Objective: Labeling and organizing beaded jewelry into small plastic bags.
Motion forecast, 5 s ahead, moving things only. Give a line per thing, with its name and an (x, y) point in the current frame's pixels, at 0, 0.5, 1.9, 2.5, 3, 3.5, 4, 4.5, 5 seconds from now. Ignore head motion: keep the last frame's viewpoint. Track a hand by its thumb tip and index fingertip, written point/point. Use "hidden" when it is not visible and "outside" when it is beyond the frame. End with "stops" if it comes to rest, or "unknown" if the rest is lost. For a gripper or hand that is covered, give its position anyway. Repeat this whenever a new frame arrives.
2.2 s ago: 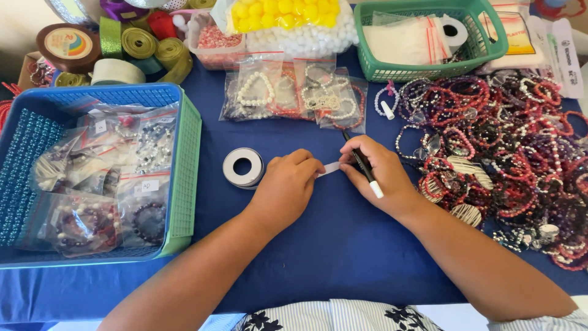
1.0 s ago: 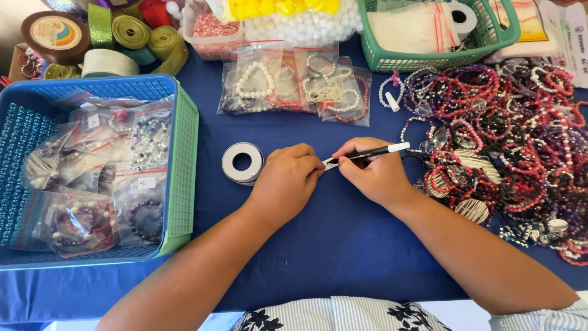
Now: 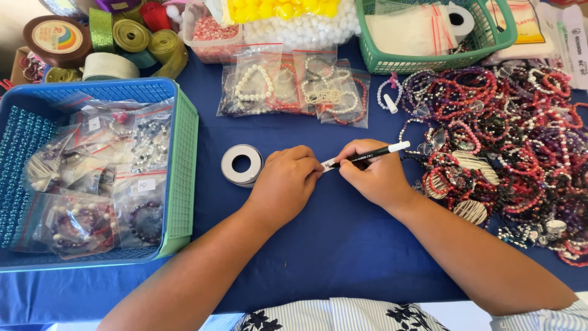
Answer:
black marker with white end: (370, 154) (375, 152) (399, 187) (377, 128) stops
roll of white label tape: (242, 165) (243, 165) (230, 174) stops
zip bag with dark and small white bead jewelry: (321, 83) (321, 83) (321, 83) (322, 92) (320, 91) (318, 99) (307, 142) (312, 159) (307, 146)
small white handwritten label: (328, 165) (329, 165) (328, 176) stops
left hand: (321, 172)/(319, 172) (321, 173)/(319, 173) (332, 167)/(326, 153) (328, 124)/(310, 115) (311, 103)/(303, 80) (303, 108)/(305, 91) (299, 161)/(294, 129) (303, 164)/(304, 149) (324, 191)/(320, 171)
right hand: (343, 163)/(339, 162) (345, 161)/(343, 162) (378, 155)/(370, 139) (339, 112)/(340, 104) (326, 95)/(336, 75) (331, 110)/(334, 100) (332, 150)/(328, 140) (350, 176)/(346, 158) (348, 176)/(348, 165)

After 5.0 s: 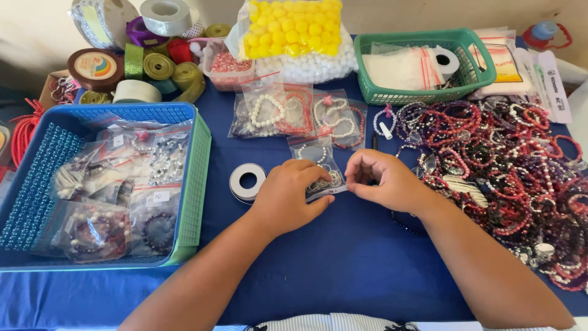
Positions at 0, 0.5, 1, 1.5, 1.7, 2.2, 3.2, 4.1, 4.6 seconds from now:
zip bag with dark and small white bead jewelry: (316, 163) (316, 163) (316, 163) (316, 163) (316, 163) (316, 163) (316, 163) (321, 178) (322, 154)
small white handwritten label: (333, 191) (334, 173) (332, 176) (334, 173) (335, 171) (341, 165) (333, 174) (336, 149) (339, 141)
left hand: (330, 200)/(326, 181) (326, 180)/(323, 179) (324, 180)/(328, 175) (321, 179)/(329, 172) (321, 179)/(329, 172) (326, 189)/(326, 182) (330, 181)/(328, 175) (301, 152)/(295, 148) (302, 125)/(303, 122)
right hand: (352, 189)/(351, 178) (344, 178)/(344, 171) (333, 186)/(336, 172) (338, 179)/(340, 170) (341, 175)/(341, 168) (350, 167)/(352, 163) (337, 181)/(339, 173) (338, 171)/(340, 153) (350, 145)/(346, 141)

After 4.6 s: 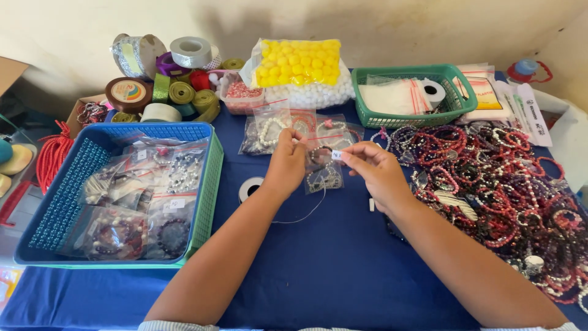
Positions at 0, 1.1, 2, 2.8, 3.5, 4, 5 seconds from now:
zip bag with dark and small white bead jewelry: (322, 165) (327, 166) (327, 164) (327, 160) (328, 162) (329, 157) (329, 146)
small white handwritten label: (337, 155) (329, 153) (329, 152) (330, 150) (329, 152) (329, 144) (329, 133)
left hand: (305, 140)/(305, 137) (315, 145)/(329, 145) (314, 142)/(325, 142) (324, 153)/(325, 142) (324, 152)/(325, 141) (315, 145)/(317, 136) (324, 162)/(325, 143)
right hand: (346, 157)/(342, 154) (338, 153)/(336, 152) (332, 156)/(336, 145) (331, 153)/(349, 123) (335, 153)/(351, 124) (338, 154)/(351, 134) (340, 160)/(337, 143)

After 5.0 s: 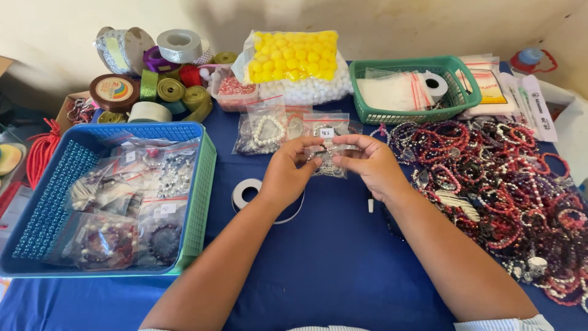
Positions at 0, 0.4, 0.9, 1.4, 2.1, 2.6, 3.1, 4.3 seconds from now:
zip bag with dark and small white bead jewelry: (326, 145) (326, 146) (325, 153) (330, 163) (329, 160) (330, 153) (301, 146) (171, 164)
small white handwritten label: (326, 132) (325, 136) (323, 143) (327, 151) (328, 150) (329, 144) (297, 134) hidden
left hand: (321, 162)/(322, 142) (322, 161)/(304, 140) (322, 151)/(307, 128) (327, 155)/(327, 142) (323, 152)/(316, 134) (326, 159)/(319, 143) (290, 155)/(271, 123) (174, 168)/(140, 124)
right hand: (337, 160)/(335, 143) (338, 160)/(343, 139) (337, 151)/(340, 142) (334, 151)/(343, 144) (335, 151)/(339, 140) (344, 144)/(341, 134) (323, 144)/(321, 136) (223, 149)/(218, 135)

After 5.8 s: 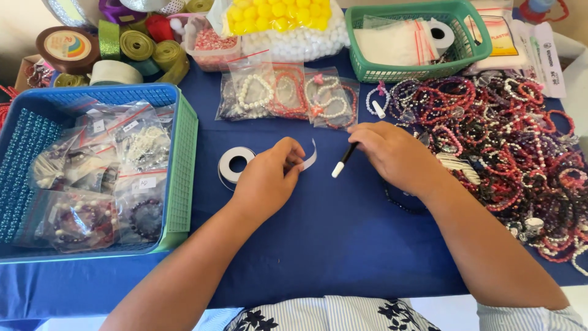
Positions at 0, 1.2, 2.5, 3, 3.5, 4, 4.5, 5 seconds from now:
black marker with white end: (345, 158) (381, 154) (366, 153) (367, 152) (368, 152) (370, 150) (375, 141) (372, 146)
left hand: (300, 166)/(299, 156) (314, 174)/(312, 169) (315, 175)/(309, 171) (315, 174)/(310, 171) (316, 174)/(311, 171) (315, 175)/(311, 172) (318, 171)/(313, 166) (322, 175)/(317, 171)
right hand: (365, 149)/(354, 138) (346, 144)/(340, 137) (338, 164)/(338, 161) (339, 163)/(340, 161) (339, 163)/(341, 162) (340, 162)/(343, 161) (378, 126)/(366, 112) (375, 132)/(362, 115)

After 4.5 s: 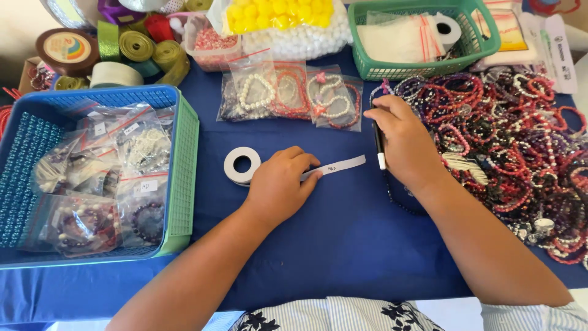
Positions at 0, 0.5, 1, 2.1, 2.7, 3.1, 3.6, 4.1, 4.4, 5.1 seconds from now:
black marker with white end: (379, 143) (375, 147) hidden hidden (365, 117) stops
roll of white label tape: (243, 165) (241, 170) (237, 178) (237, 178) (237, 178) (237, 178) (237, 178) (241, 169) stops
zip bag with white pearl bracelet: (254, 86) (254, 86) (254, 86) (263, 93) (320, 132) (321, 146) (319, 144) (320, 138) stops
left hand: (321, 174)/(315, 168) (325, 177)/(320, 174) (322, 168)/(318, 153) (258, 98)/(247, 78) (312, 144)/(308, 120) (313, 156)/(309, 133) (316, 158)/(312, 138) (319, 182)/(316, 177) (319, 175)/(318, 168) (319, 170)/(326, 164)
right hand: (382, 127)/(369, 113) (379, 133)/(365, 116) (343, 153)/(341, 141) (276, 93)/(284, 90) (336, 135)/(340, 132) (338, 152)/(344, 147) (338, 154)/(340, 144) (339, 175)/(340, 169) (336, 167)/(338, 157) (327, 175)/(331, 159)

